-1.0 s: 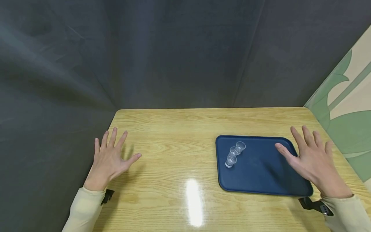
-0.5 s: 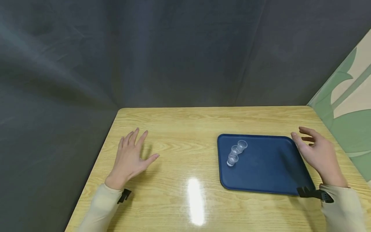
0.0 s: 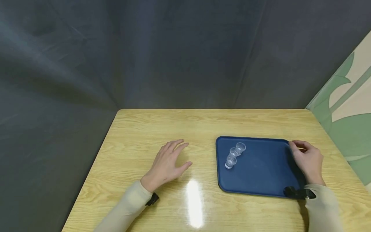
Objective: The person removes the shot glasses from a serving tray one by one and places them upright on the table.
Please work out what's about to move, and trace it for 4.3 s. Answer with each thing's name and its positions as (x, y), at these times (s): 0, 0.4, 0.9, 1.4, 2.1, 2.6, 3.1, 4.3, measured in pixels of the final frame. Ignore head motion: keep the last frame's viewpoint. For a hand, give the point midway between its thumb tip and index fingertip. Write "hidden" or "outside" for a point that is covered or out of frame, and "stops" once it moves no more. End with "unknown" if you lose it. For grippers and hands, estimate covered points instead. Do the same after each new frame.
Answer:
clear shot glass: (231, 162) (231, 162) (231, 162) (231, 162) (230, 161) (225, 156) (209, 151) (157, 143)
left hand: (194, 152) (216, 156) (228, 157) (235, 160) (237, 162) (232, 157) (217, 150) (163, 140)

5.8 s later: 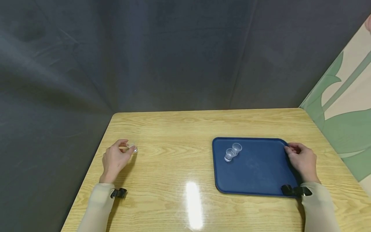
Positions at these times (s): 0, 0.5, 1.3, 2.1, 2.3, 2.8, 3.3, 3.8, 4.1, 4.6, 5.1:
clear shot glass: (230, 155) (230, 155) (230, 155) (230, 155) (230, 155) (230, 155) (229, 154) (229, 154) (228, 153) (223, 153) (209, 148)
left hand: (135, 143) (147, 143) (188, 157) (218, 157) (222, 154) (230, 153) (236, 153) (237, 153) (236, 153) (229, 152) (216, 148)

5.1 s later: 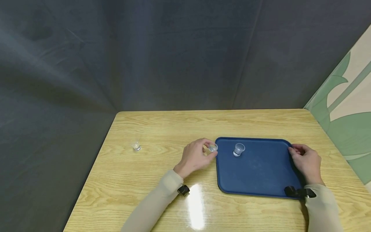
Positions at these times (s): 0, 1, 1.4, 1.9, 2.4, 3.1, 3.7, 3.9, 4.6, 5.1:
clear shot glass: (212, 148) (162, 146) (147, 150) (137, 151) (134, 152) stops
left hand: (219, 148) (168, 145) (152, 147) (141, 148) (137, 149) (137, 149) (145, 144) (153, 144) (179, 145) (200, 146)

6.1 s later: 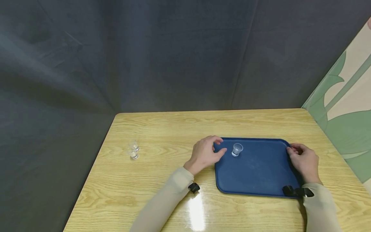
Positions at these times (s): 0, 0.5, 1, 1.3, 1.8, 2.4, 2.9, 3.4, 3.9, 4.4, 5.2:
clear shot glass: (237, 150) (237, 150) (238, 149) (238, 149) (237, 150) (230, 150) (215, 149) (197, 147) (172, 145) (150, 145) (139, 146)
left hand: (229, 145) (239, 145) (245, 147) (246, 147) (244, 149) (237, 148) (222, 148) (203, 145) (179, 143) (155, 141) (145, 143)

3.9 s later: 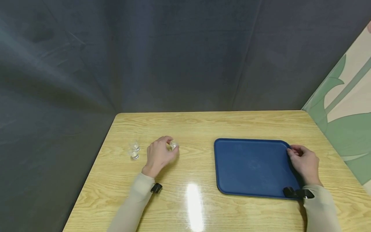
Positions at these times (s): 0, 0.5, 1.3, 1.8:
clear shot glass: (173, 145) (151, 145) (140, 146) (140, 147)
left hand: (180, 143) (156, 141) (146, 143) (146, 143)

